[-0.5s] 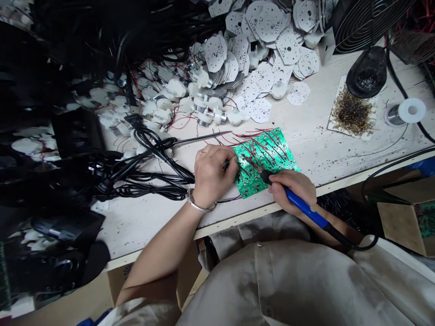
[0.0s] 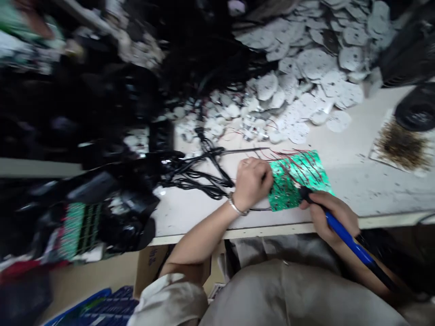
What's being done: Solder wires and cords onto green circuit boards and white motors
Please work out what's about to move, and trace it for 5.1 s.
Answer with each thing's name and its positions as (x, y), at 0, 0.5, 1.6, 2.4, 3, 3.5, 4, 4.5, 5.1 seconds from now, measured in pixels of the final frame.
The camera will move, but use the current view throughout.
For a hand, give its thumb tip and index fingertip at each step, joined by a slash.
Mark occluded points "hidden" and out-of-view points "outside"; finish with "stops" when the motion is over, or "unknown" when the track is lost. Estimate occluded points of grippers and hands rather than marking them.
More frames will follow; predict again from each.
blue soldering iron: (328, 217) (289, 185) (295, 189) (324, 212) (334, 214) (339, 215) (354, 227) (348, 219) (345, 219)
left hand: (271, 171)/(270, 177) (269, 174)/(269, 176) (272, 174)/(272, 176) (270, 173)/(270, 175) (270, 171)/(268, 173) (270, 171)/(268, 174) (269, 171)/(267, 173) (247, 139)/(245, 140) (160, 155)/(162, 154)
right hand: (307, 207)/(305, 198) (280, 171)/(281, 171) (286, 174)/(282, 171) (308, 199)/(301, 198) (316, 199)/(308, 197) (321, 202)/(315, 196) (336, 212)/(331, 203) (329, 205)/(338, 197) (326, 205)/(338, 197)

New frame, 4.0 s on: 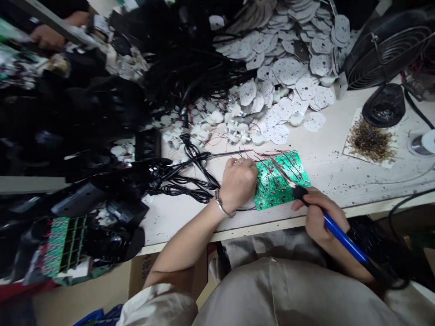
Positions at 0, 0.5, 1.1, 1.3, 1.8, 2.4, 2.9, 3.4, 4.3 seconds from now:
blue soldering iron: (325, 218) (324, 212) (322, 212) (322, 212) (319, 212) (295, 211) (293, 221) (288, 221) (316, 235)
black power cord: hidden hidden (135, 169) (159, 181) (173, 177) (193, 188) (190, 189) (192, 188) (195, 185)
left hand: (253, 172)/(252, 175) (228, 143)/(227, 144) (140, 164)/(143, 163) (155, 186)/(150, 186) (235, 139)/(234, 134) (268, 199)/(273, 198) (264, 213)/(270, 213) (261, 212)/(266, 214) (261, 191)/(260, 195)
right hand: (310, 206)/(305, 198) (309, 201)/(313, 192) (307, 200)/(313, 192) (307, 200)/(311, 192) (306, 199)/(308, 191) (276, 196)/(279, 194) (276, 212)/(274, 210) (272, 213)/(269, 210) (296, 224)/(294, 215)

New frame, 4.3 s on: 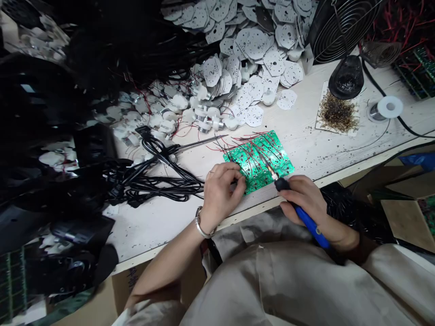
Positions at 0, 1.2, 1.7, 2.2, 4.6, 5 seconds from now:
blue soldering iron: (298, 208) (295, 222) (294, 217) (290, 212) hidden hidden
black power cord: (163, 184) (165, 182) (163, 184) (164, 184) (168, 196) (151, 194)
right hand: (279, 202)/(276, 193) (275, 211)/(269, 208) (275, 207)/(269, 203) (273, 200)/(268, 199) unknown

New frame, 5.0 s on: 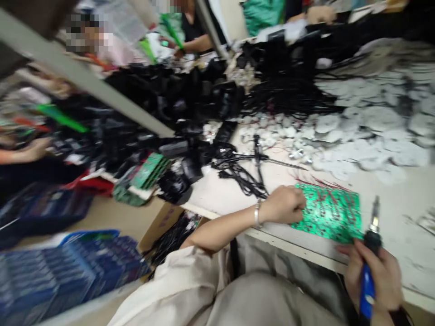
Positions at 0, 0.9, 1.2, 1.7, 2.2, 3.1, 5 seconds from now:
blue soldering iron: hidden (367, 271) (377, 276) (375, 269) (371, 265) (334, 258) (356, 321)
black power cord: (241, 174) (257, 176) (257, 176) hidden hidden hidden hidden
black power cord: hidden (290, 92) (243, 75) (245, 161) (258, 172) (256, 178) (255, 178)
left hand: (301, 212)/(302, 214) (293, 102)/(292, 103) (243, 64)/(243, 68) (273, 167)/(279, 161) (315, 211)/(319, 207) (306, 229)/(311, 231) (306, 223)/(301, 224)

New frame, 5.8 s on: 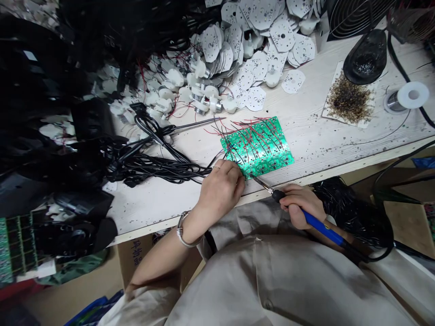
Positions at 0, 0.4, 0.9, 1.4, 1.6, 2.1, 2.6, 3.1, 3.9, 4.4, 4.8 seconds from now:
blue soldering iron: (305, 216) (303, 215) (297, 214) (295, 216) (304, 212) (313, 184) (306, 181) (301, 176) (296, 181) (295, 179) (296, 177)
black power cord: hidden hidden hidden hidden hidden hidden hidden hidden (102, 33) (139, 158) (156, 164)
left hand: (242, 176)/(240, 179) (242, 176)/(240, 179) (242, 174)/(239, 178) (242, 175)/(239, 178) (241, 174)/(239, 178) (242, 174)/(239, 179) (242, 174)/(239, 179) (240, 171)/(238, 176) (114, 56)/(90, 26) (177, 158)/(184, 140) (252, 169)/(253, 169)
right hand: (290, 206)/(282, 203) (289, 204)/(280, 202) (281, 204)/(272, 203) (275, 205)/(270, 203) (288, 202)/(280, 199) (297, 179)/(299, 167) (292, 175)/(294, 164) (289, 170)/(290, 159) (285, 171)/(287, 160) stops

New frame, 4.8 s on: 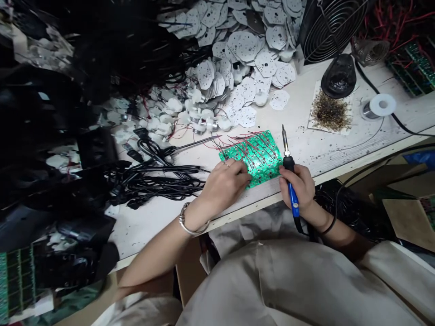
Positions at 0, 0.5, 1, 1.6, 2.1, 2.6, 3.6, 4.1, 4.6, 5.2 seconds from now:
blue soldering iron: (292, 186) (292, 187) (277, 200) (274, 198) (313, 214) (313, 227) hidden hidden (314, 225) (310, 223)
black power cord: (162, 185) (170, 182) (165, 183) (161, 185) (167, 185) (172, 184) stops
left hand: (251, 181)/(251, 181) (253, 185)/(257, 183) (251, 192)/(255, 191) (249, 194)/(250, 192) (252, 181)/(251, 184) (253, 181)/(252, 185) (254, 186)/(253, 189) stops
right hand: (282, 178)/(279, 170) (282, 179)/(279, 172) (261, 191)/(256, 187) (260, 192)/(257, 192) (297, 206)/(292, 201) (296, 217)/(290, 216) unknown

